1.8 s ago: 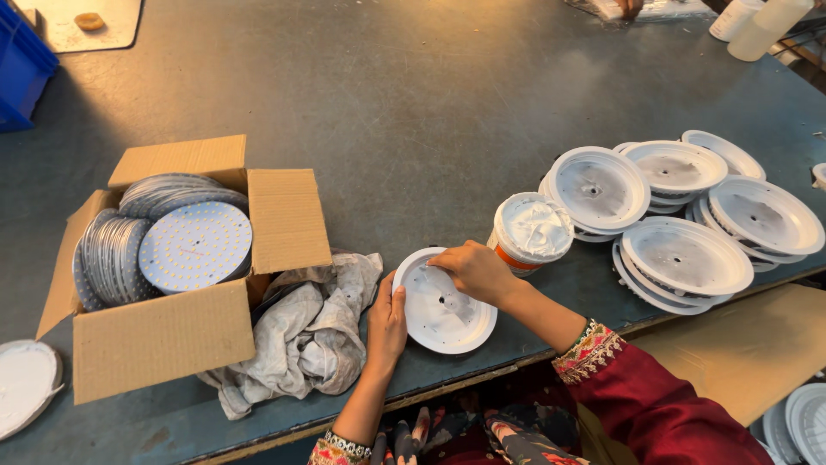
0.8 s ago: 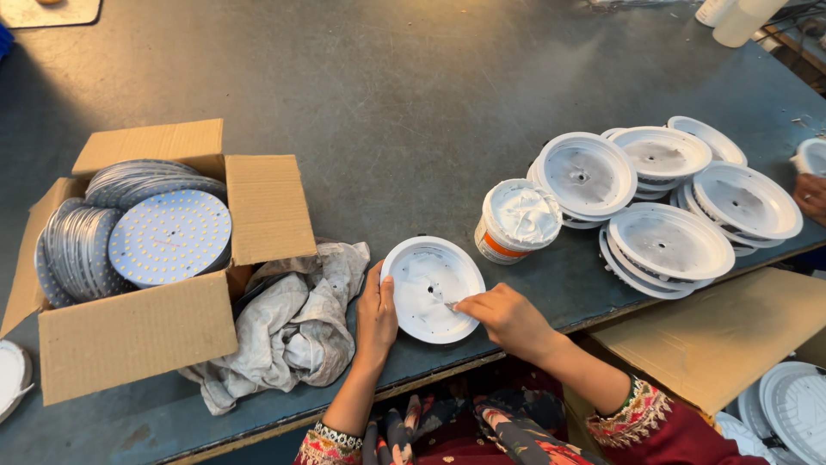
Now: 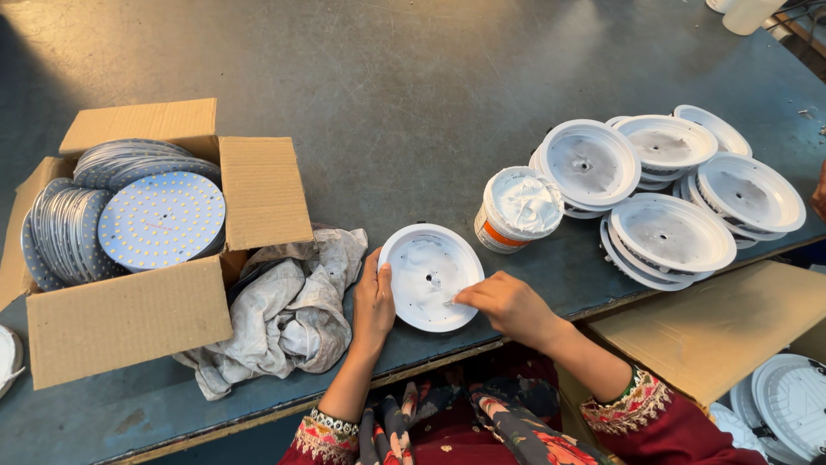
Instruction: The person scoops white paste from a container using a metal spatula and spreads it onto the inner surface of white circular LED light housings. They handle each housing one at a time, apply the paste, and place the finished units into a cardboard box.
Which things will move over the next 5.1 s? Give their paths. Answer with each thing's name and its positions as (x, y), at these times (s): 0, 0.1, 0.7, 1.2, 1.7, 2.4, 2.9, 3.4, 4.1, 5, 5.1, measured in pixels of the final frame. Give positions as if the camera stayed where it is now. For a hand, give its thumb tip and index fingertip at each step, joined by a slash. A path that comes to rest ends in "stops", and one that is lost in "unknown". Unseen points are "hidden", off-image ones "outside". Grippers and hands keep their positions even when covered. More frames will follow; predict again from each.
metal spatula: (453, 302) (451, 261) (430, 263) (429, 252) (458, 285) (499, 236) (497, 239) (495, 244) (464, 287) stops
white round light housing: (430, 278) (426, 266) (426, 273) (425, 274) (429, 269) (469, 272) stops
round LED circuit board: (161, 220) (161, 220) (161, 220) (161, 220) (161, 220) (161, 220) (172, 200) (147, 211) (445, 278) (442, 276) (439, 271)
left hand: (383, 261)/(386, 247) (381, 266)/(379, 251) (381, 261)/(386, 258) (381, 264)/(385, 259) (383, 262)/(386, 256) (235, 205)/(169, 175) (219, 226)/(136, 163) (130, 249)/(149, 168) (402, 292)/(423, 215) (400, 281)/(427, 219) (397, 275)/(423, 220)
right hand: (483, 295)/(459, 294) (474, 272)/(457, 264) (456, 263)/(435, 264) (454, 256)/(436, 253) (486, 282)/(465, 273) (514, 233)/(507, 217) (511, 238)/(503, 222) (511, 241)/(503, 228) (494, 301)/(479, 290) (492, 301)/(474, 291) (489, 305)/(472, 295)

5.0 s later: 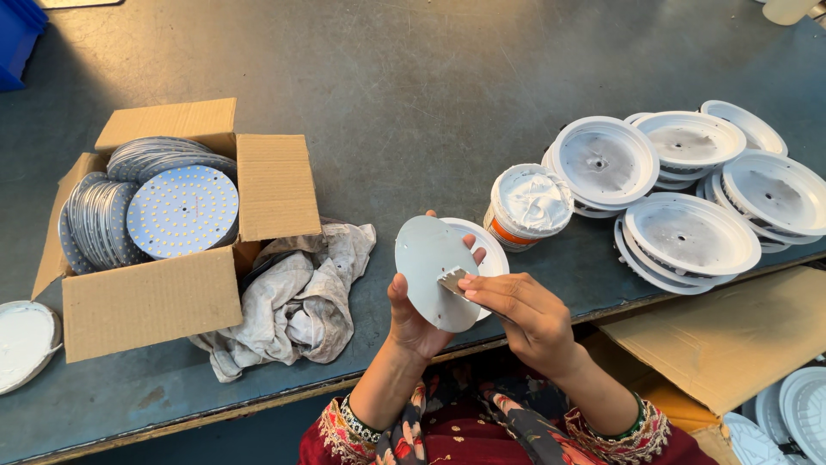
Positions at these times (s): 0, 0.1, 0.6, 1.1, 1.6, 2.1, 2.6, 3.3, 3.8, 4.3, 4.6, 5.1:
metal spatula: (460, 283) (458, 287) (466, 294) (447, 239) (405, 280) (580, 240) (559, 198) (547, 184) (517, 214) (556, 192) (501, 235) (476, 232)
round LED circuit board: (438, 274) (435, 268) (412, 251) (443, 276) (407, 265) (424, 244) (355, 267) (364, 267) (366, 262) (428, 268) (455, 264) (449, 268)
left hand: (397, 278)/(430, 218) (395, 271)/(426, 219) (370, 252)/(398, 216) (411, 295)/(431, 218) (378, 292)/(392, 221) (364, 252)/(410, 194) (305, 280)/(344, 213) (313, 278)/(352, 218) (316, 275)/(353, 214) (367, 255)/(431, 222) (415, 262)/(445, 212) (442, 304)/(432, 208)
right hand: (490, 300)/(471, 290) (487, 304)/(469, 293) (498, 310)/(484, 297) (476, 274)/(463, 249) (429, 323)/(407, 300) (594, 270)/(592, 246) (587, 215)/(568, 200) (557, 186)/(546, 175) (530, 224)/(517, 211) (572, 192)/(566, 179) (520, 235)/(509, 217) (482, 241)/(475, 222)

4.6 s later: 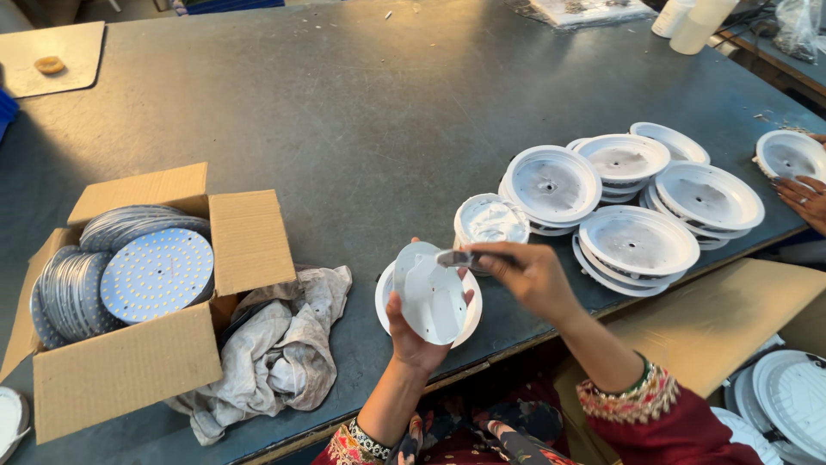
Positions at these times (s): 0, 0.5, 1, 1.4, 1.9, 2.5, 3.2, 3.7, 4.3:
metal spatula: (470, 260) (444, 260) (447, 249) (451, 246) (449, 274) (465, 273) (430, 294) (430, 283) (430, 273)
round LED circuit board: (430, 293) (424, 297) (404, 289) (413, 304) (430, 313) (438, 312) (421, 303) stops
left hand: (390, 296)/(417, 245) (419, 333)/(403, 243) (381, 306)/(388, 240) (354, 294)/(411, 253) (382, 309)/(414, 258) (456, 372)/(408, 248) (448, 363)/(390, 244) (444, 358)/(388, 245) (451, 356)/(388, 250)
right hand: (487, 258)/(475, 242) (450, 268)/(442, 251) (454, 248)/(442, 239) (464, 248)/(452, 236) (473, 282)/(458, 268) (479, 281)/(468, 262) (465, 307)/(446, 289) (449, 290)/(439, 274) (435, 279)/(425, 261)

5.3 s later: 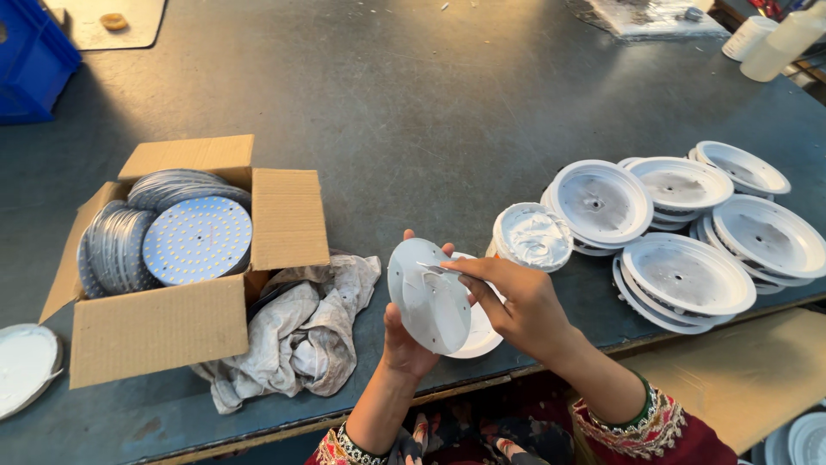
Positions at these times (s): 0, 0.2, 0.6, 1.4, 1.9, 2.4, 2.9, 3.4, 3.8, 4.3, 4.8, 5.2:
metal spatula: (441, 267) (441, 263) (450, 260) (418, 332) (422, 296) (431, 277) (426, 298) (439, 312) (457, 279) (445, 329) (464, 279) (457, 292)
round LED circuit board: (429, 296) (427, 294) (420, 287) (403, 284) (430, 292) (437, 293) (429, 286) (421, 282) (429, 290) (426, 289) (430, 302) (431, 300)
left hand: (390, 308)/(410, 235) (392, 312)/(407, 236) (397, 307)/(395, 235) (361, 284)/(381, 237) (389, 284)/(422, 239) (404, 295)/(423, 239) (380, 277)/(415, 240) (369, 269)/(412, 241) (381, 281)/(417, 236) (383, 282)/(417, 236) (380, 284)/(438, 244) (392, 284)/(429, 244)
right hand: (468, 285)/(452, 262) (464, 276)/(450, 255) (470, 273)/(454, 254) (461, 345)/(433, 329) (458, 308)/(441, 294) (471, 287)/(452, 270) (456, 312)/(443, 301) (472, 325)/(458, 316) (488, 294)/(474, 277) (483, 334)/(463, 326) (490, 298)/(480, 281) (485, 310)/(472, 293)

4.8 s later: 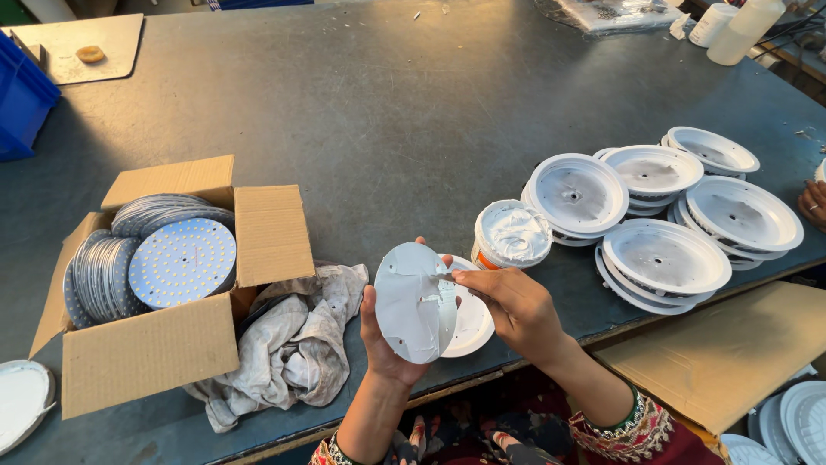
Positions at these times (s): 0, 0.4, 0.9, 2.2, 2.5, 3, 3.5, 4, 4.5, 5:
metal spatula: (445, 276) (441, 291) (445, 278) (447, 306) (451, 325) (569, 269) (597, 269) (667, 276) (707, 306) (707, 289)
white round light housing: (462, 313) (462, 313) (462, 313) (462, 313) (462, 313) (462, 313) (462, 313) (452, 292) (414, 249) (499, 118)
round LED circuit board: (414, 302) (416, 300) (406, 296) (401, 279) (397, 278) (449, 296) (446, 301) (433, 295) (397, 263) (480, 134)
left hand: (363, 289)/(419, 245) (375, 287)/(411, 246) (360, 288)/(401, 245) (368, 268)/(383, 242) (359, 269)/(381, 242) (481, 330)/(473, 254) (463, 360)/(445, 315) (418, 350)/(435, 336) (368, 298)/(334, 284) (456, 159)/(450, 154)
right hand: (473, 293)/(460, 277) (470, 305)/(455, 290) (475, 292)/(461, 276) (460, 314)/(448, 298) (483, 328)/(466, 314) (582, 276)/(578, 262) (620, 274)/(613, 259) (693, 281)/(681, 256) (730, 315)/(715, 303) (721, 293)/(705, 273)

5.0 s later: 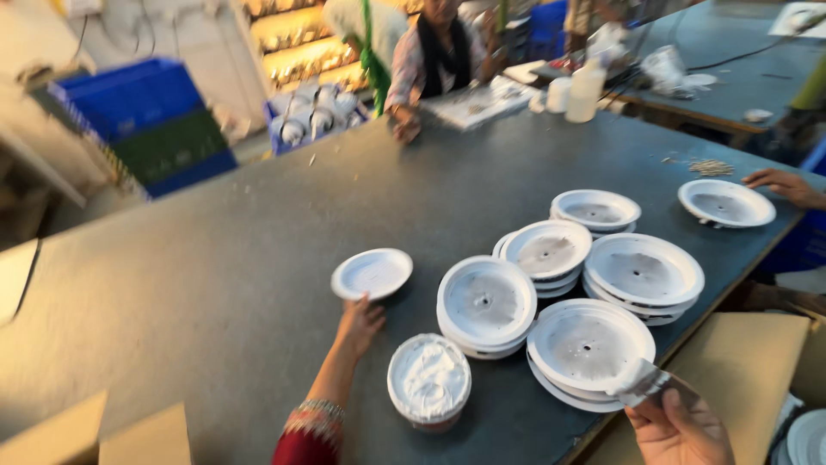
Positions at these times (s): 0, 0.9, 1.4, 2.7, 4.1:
metal spatula: (652, 387) (644, 390) (630, 390) (614, 399) outside
white round light housing: (372, 274) (451, 439) (451, 439) hidden hidden
round LED circuit board: (373, 274) (458, 190) hidden hidden hidden
white and orange paste tub: (430, 382) (430, 382) (357, 391) (186, 387) (186, 387)
white round light housing: (487, 300) (487, 300) (487, 300) (463, 338) outside
left hand: (362, 298)/(358, 290) outside/(364, 396) (395, 426)/(325, 398) (451, 376)/(446, 363) outside
right hand: (667, 390)/(642, 367) (671, 402)/(658, 383) (658, 406)/(651, 392) (639, 406)/(631, 396) outside

